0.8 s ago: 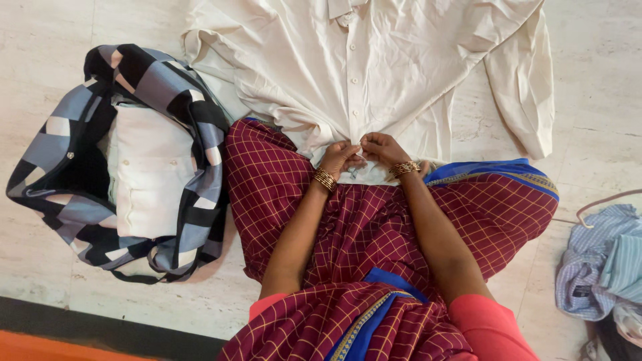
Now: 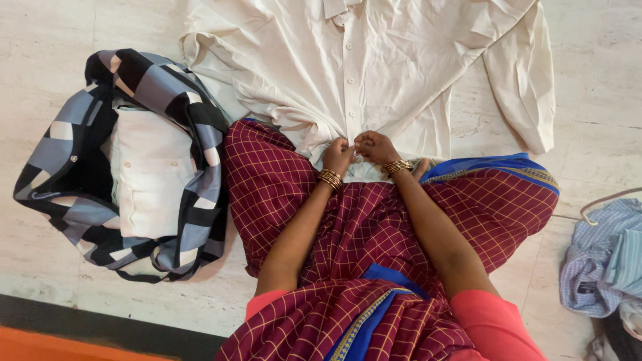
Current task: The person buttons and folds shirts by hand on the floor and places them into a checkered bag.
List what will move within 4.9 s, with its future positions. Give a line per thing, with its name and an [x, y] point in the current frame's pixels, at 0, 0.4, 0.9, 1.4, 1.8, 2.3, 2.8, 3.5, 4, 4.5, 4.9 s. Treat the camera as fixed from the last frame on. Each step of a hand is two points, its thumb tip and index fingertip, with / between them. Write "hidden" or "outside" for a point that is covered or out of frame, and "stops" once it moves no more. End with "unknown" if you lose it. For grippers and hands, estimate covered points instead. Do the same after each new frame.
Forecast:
cream long-sleeved button-up shirt: [362, 65] [361, 67] [359, 66] [359, 68] [359, 67] [361, 72] [357, 80] [364, 86] stops
left hand: [354, 147]/[350, 146] [355, 145]/[352, 148] [353, 146]/[351, 148] [352, 147]/[349, 147] [351, 143]/[347, 142] [350, 135]/[344, 133] [349, 123]/[345, 119] [355, 138]/[350, 137] stops
right hand: [357, 145]/[357, 141] [358, 146]/[358, 143] [357, 147]/[358, 145] [356, 149]/[356, 146] [358, 155]/[362, 146] [386, 146]/[386, 139] [370, 141]/[371, 138] [360, 135]/[362, 130] [359, 133]/[363, 133] [357, 135]/[360, 136] [361, 136]/[357, 135]

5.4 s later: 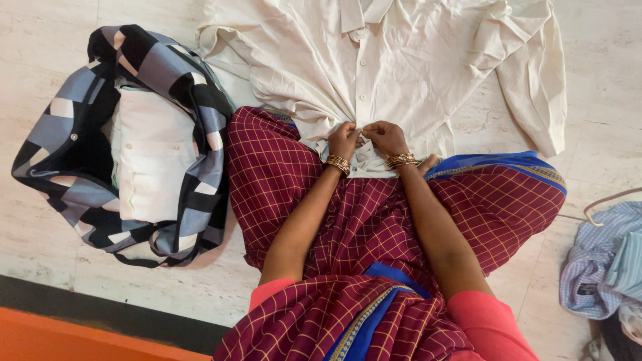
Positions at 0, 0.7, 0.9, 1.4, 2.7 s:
cream long-sleeved button-up shirt: [374, 80] [377, 86] [375, 90] [378, 96] [378, 102]
left hand: [360, 130]/[359, 128] [366, 130]/[362, 135] [363, 111]/[355, 112] [361, 123]/[358, 112] [363, 129]/[361, 128]
right hand: [365, 133]/[366, 130] [385, 131]/[387, 123] [383, 140]/[384, 132] [380, 127]/[382, 125] [369, 130]/[370, 124]

